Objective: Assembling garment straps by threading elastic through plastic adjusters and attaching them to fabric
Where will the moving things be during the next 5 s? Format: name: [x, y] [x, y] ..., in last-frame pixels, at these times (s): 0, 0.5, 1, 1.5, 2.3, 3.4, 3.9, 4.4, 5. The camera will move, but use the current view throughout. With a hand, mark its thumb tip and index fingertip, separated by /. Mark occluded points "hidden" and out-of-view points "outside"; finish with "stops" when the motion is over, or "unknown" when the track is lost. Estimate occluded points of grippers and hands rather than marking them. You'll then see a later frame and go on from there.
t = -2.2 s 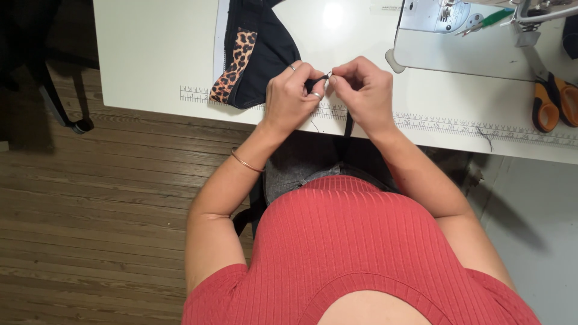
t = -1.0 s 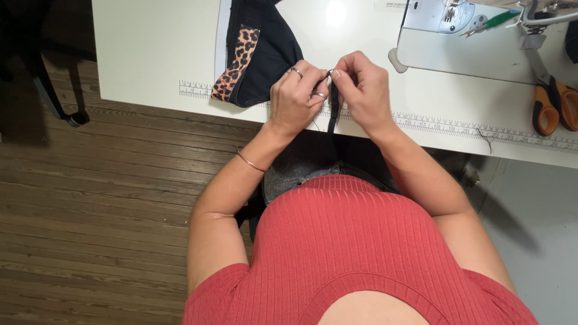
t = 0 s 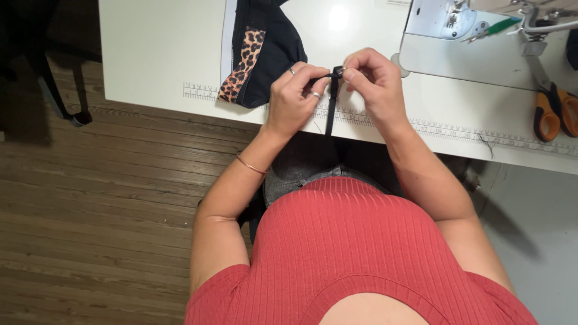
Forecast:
black elastic strap with adjuster: [332, 104] [337, 109] [338, 110] [339, 111] [344, 112] [345, 113] [348, 109] [350, 115] [353, 112]
left hand: [327, 76]/[327, 74] [324, 76]/[322, 79] [321, 79]/[320, 77] [321, 79]/[319, 83] [319, 83]/[324, 84] [321, 82]/[324, 80] [326, 81]/[328, 78] [327, 76]/[327, 78] [328, 76]/[328, 72]
right hand: [343, 72]/[348, 75] [338, 74]/[342, 79] [335, 76]/[340, 82] [336, 73]/[340, 80] [339, 74]/[341, 75] [339, 82]/[338, 84] [337, 72]/[344, 70] [339, 74]/[337, 67] [341, 65]/[339, 49]

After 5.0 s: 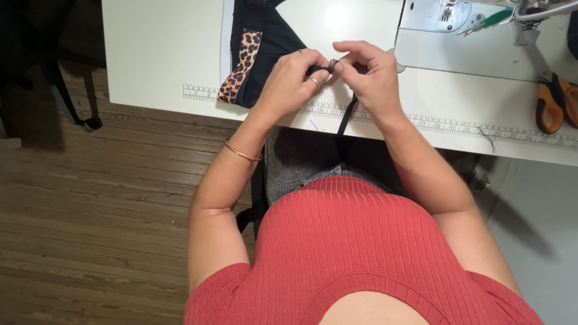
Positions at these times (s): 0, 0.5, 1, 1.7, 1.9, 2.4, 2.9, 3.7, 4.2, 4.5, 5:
black bra with leopard-print band: [262, 51] [265, 50] [272, 47] [273, 50] [273, 49] stops
black elastic strap with adjuster: [350, 110] [338, 103] [343, 107] [343, 110] [341, 108] [340, 113] [352, 111] [352, 115] stops
left hand: [324, 75]/[324, 72] [333, 65]/[327, 69] [324, 73]/[328, 73] [330, 84]/[333, 76] [330, 84]/[330, 76] [338, 77]/[338, 71] [332, 82]/[330, 76] [332, 83]/[331, 79] [329, 82]/[331, 82] [331, 85]/[331, 84] [332, 87]/[332, 84]
right hand: [336, 64]/[334, 48] [339, 60]/[343, 60] [346, 68]/[350, 72] [346, 75]/[348, 80] [344, 77]/[349, 79] [332, 84]/[340, 85] [353, 76]/[358, 79] [348, 76]/[351, 83] stops

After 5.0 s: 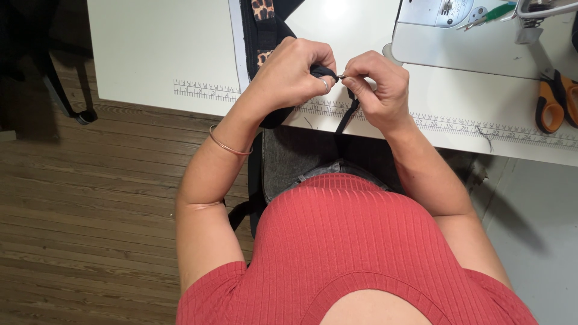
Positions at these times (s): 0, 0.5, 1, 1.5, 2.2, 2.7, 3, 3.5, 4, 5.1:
black bra with leopard-print band: [268, 38] [269, 38] [271, 38] [269, 35] [283, 50] [240, 22] [229, 19] [230, 17] [243, 27] [251, 33]
black elastic strap with adjuster: [350, 112] [351, 112] [356, 123] [363, 106] [420, 126] [407, 73] [414, 77] [415, 81] [372, 80] [351, 50]
orange-handled scissors: [555, 88] [555, 88] [555, 88] [555, 88] [555, 88] [555, 88] [561, 81] outside [548, 93] [548, 93]
left hand: [327, 82]/[327, 79] [325, 80]/[327, 79] [331, 79]/[331, 76] [319, 71]/[320, 75] [336, 73]/[343, 48] [291, 42]/[290, 32] [271, 30]/[275, 21] [273, 27]/[278, 22] [288, 61]/[314, 44] [221, 44]/[226, 53]
right hand: [346, 73]/[348, 78] [345, 73]/[348, 79] [344, 79]/[349, 81] [346, 69]/[346, 62] [390, 75]/[389, 85] [433, 74]/[427, 83] [502, 100]/[505, 114] [536, 82]/[515, 100] [349, 55]/[339, 42] [359, 57]/[356, 49]

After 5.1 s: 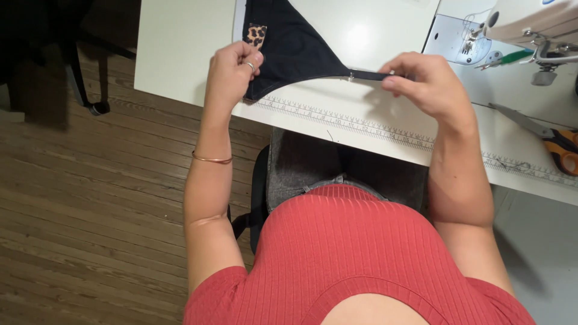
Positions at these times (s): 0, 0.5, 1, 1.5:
black bra with leopard-print band: [287, 50] [288, 46] [298, 44] [301, 6]
black elastic strap with adjuster: [375, 76] [365, 77] [383, 64] [388, 62]
left hand: [258, 55]/[262, 64] [257, 59]/[255, 70] [279, 29]/[283, 37] [355, 3]/outside
right hand: [383, 83]/[381, 75] [390, 80]/[390, 78] [420, 78]/[416, 63] outside

